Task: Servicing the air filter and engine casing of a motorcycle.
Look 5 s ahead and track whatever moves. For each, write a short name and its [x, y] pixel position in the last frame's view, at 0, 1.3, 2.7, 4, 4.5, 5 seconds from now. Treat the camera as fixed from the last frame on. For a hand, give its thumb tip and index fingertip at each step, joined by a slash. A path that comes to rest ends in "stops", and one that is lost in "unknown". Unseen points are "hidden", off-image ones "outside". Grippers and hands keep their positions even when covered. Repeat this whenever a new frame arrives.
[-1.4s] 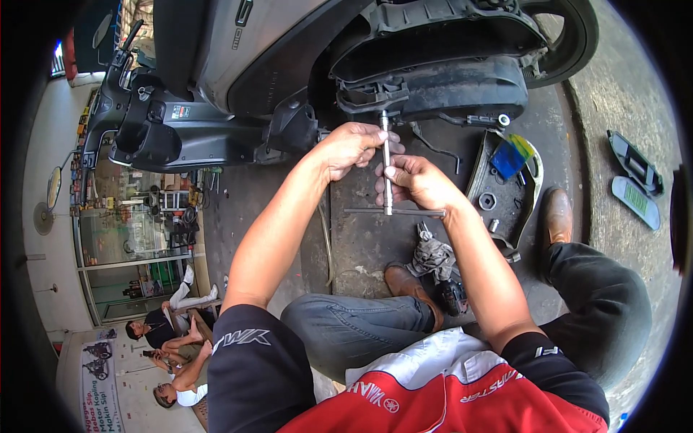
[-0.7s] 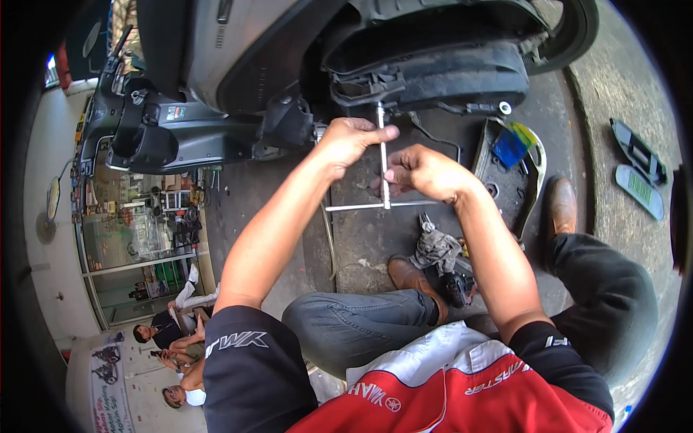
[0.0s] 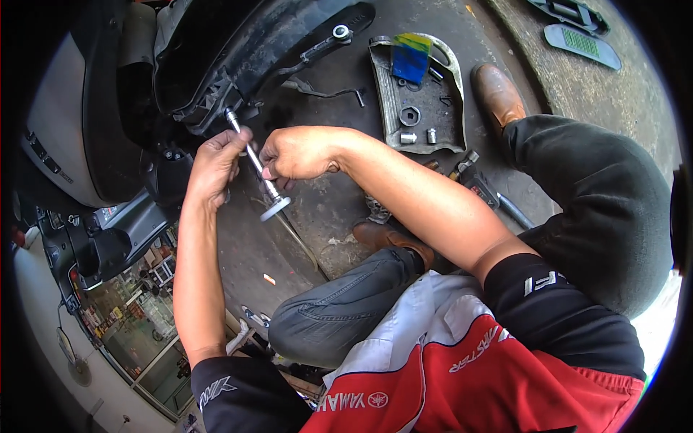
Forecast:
silver T-handle socket wrench: [254, 161] [262, 157] [261, 153] [287, 182] [303, 175] [281, 157]
left hand: [245, 132]/[251, 136] [254, 126]/[258, 132] [251, 125]/[258, 128] [281, 187]/[280, 174] [259, 157]/[263, 152] [242, 134]/[250, 131]
right hand: [264, 174]/[269, 184] [263, 165]/[264, 174] [262, 161]/[265, 171] [295, 195]/[303, 194] [320, 187]/[333, 179] [290, 168]/[295, 169]

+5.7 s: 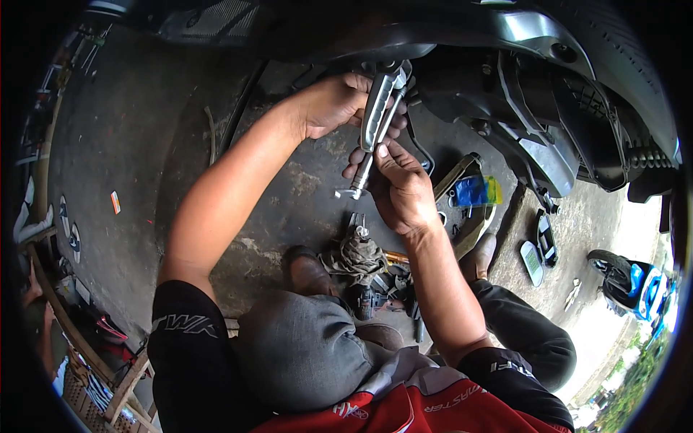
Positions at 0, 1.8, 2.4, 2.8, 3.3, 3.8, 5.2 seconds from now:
silver T-handle socket wrench: [378, 137] [381, 139] [383, 145] [377, 139] [378, 137] [382, 130] [419, 132]
left hand: [398, 98]/[403, 106] [415, 118]/[407, 117] [403, 111]/[400, 106] [405, 121]/[397, 115] [338, 172]/[340, 186] [370, 185]/[371, 191] [445, 95]/[422, 98]
right hand: [383, 141]/[360, 140] [380, 165]/[362, 155] [383, 165]/[364, 154] [383, 164]/[365, 153] [378, 142]/[369, 142] [383, 130]/[377, 125] [415, 156]/[393, 143]

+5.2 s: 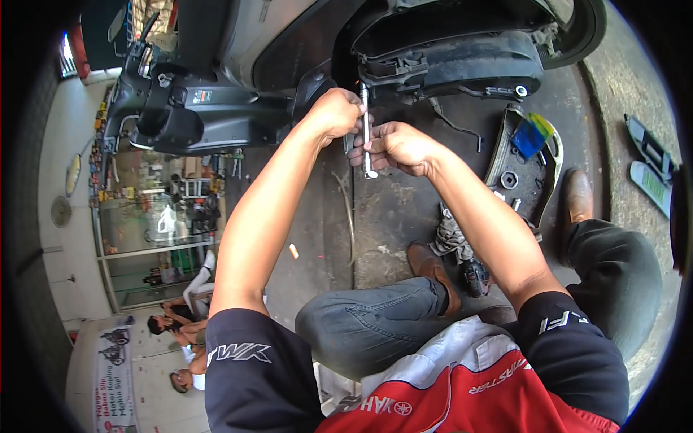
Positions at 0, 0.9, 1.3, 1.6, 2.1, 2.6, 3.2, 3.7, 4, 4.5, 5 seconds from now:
silver T-handle socket wrench: [367, 132] [350, 131] [353, 132] [357, 131] [351, 131] [354, 131] [359, 130] [358, 130] [354, 127] [353, 127] [366, 126]
left hand: [366, 107]/[366, 115] [362, 119]/[347, 119] [367, 120]/[343, 120] [368, 113]/[354, 119] [369, 116]/[359, 120] [362, 114]/[354, 121] [364, 117]/[352, 121] [349, 166]/[352, 171] [383, 195]/[376, 189] [369, 189]/[353, 182] [379, 177]/[361, 177]
right hand: [363, 144]/[355, 145] [351, 149]/[350, 151] [354, 151]/[352, 151] [359, 145]/[354, 151] [358, 145]/[353, 152] [356, 147]/[351, 149] [360, 144]/[357, 148] [352, 139]/[354, 143] [353, 129]/[351, 132] [355, 125]/[353, 127] [365, 120]/[360, 122]

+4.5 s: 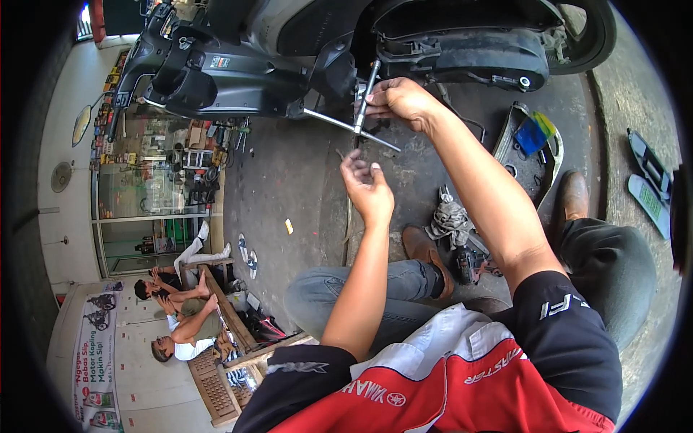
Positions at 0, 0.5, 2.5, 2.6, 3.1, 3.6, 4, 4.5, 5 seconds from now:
silver T-handle socket wrench: [365, 99] [377, 100] [380, 97] [390, 96] [381, 98] [371, 98] [383, 99] stops
left hand: [374, 158]/[358, 149] [384, 147]/[367, 146] [392, 145]/[374, 130] [395, 143]/[379, 137] [391, 123]/[382, 130] [376, 146]/[364, 130] [361, 132]/[406, 135] [379, 128]/[372, 135] [382, 107]/[394, 109]
right hand: [367, 97]/[364, 99] [377, 94]/[371, 96] [389, 80]/[382, 82] [391, 80]/[382, 81] [380, 97]/[377, 104] [377, 93]/[372, 96] [384, 86]/[378, 90] [385, 82]/[379, 86] [386, 81]/[381, 84]

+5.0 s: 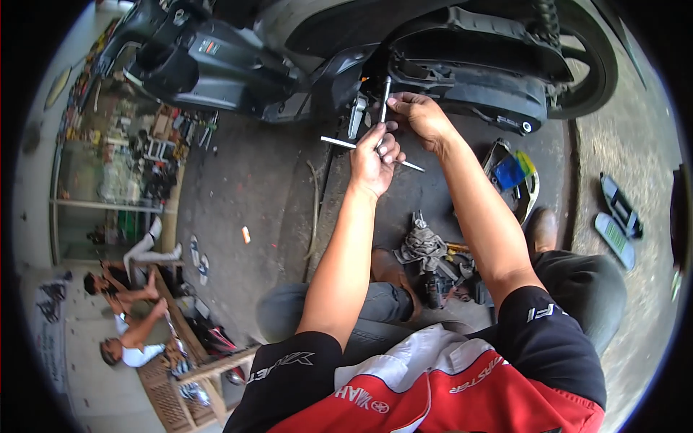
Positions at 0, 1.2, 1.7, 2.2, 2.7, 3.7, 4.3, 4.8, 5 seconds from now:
silver T-handle socket wrench: [383, 115] [412, 152] [413, 145] [412, 148] [408, 147] [414, 145] stops
left hand: [382, 127]/[394, 131] [407, 179]/[405, 174] [411, 177]/[411, 172] [417, 132]/[414, 135] [418, 136]/[414, 141] [409, 181]/[404, 166] [418, 175]/[422, 184] [402, 176]/[421, 182] [408, 178]/[404, 178]
right hand: [390, 100]/[383, 103] [409, 135]/[413, 141] [406, 138]/[416, 150] [407, 155]/[404, 160] [405, 156]/[404, 160] [413, 150]/[409, 152] [417, 142]/[414, 143] [421, 138]/[416, 137] [413, 155]/[413, 158]

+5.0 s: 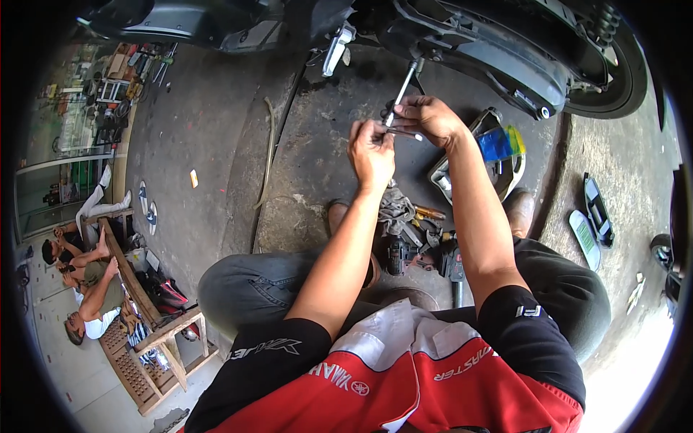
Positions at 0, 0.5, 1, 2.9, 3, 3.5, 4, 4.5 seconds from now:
left hand: [386, 130]/[381, 131] [393, 148]/[382, 146] [384, 146]/[382, 124] [372, 128]/[378, 139] [376, 124]/[380, 133] [374, 121]/[402, 141] [384, 115]/[404, 119] [396, 123]/[398, 133]
right hand: [397, 106]/[394, 109] [402, 96]/[396, 96] [401, 92]/[396, 93] [403, 85]/[398, 81] [404, 84]/[398, 81] [408, 84]/[402, 81] [383, 122]/[393, 121] [407, 92]/[401, 99]

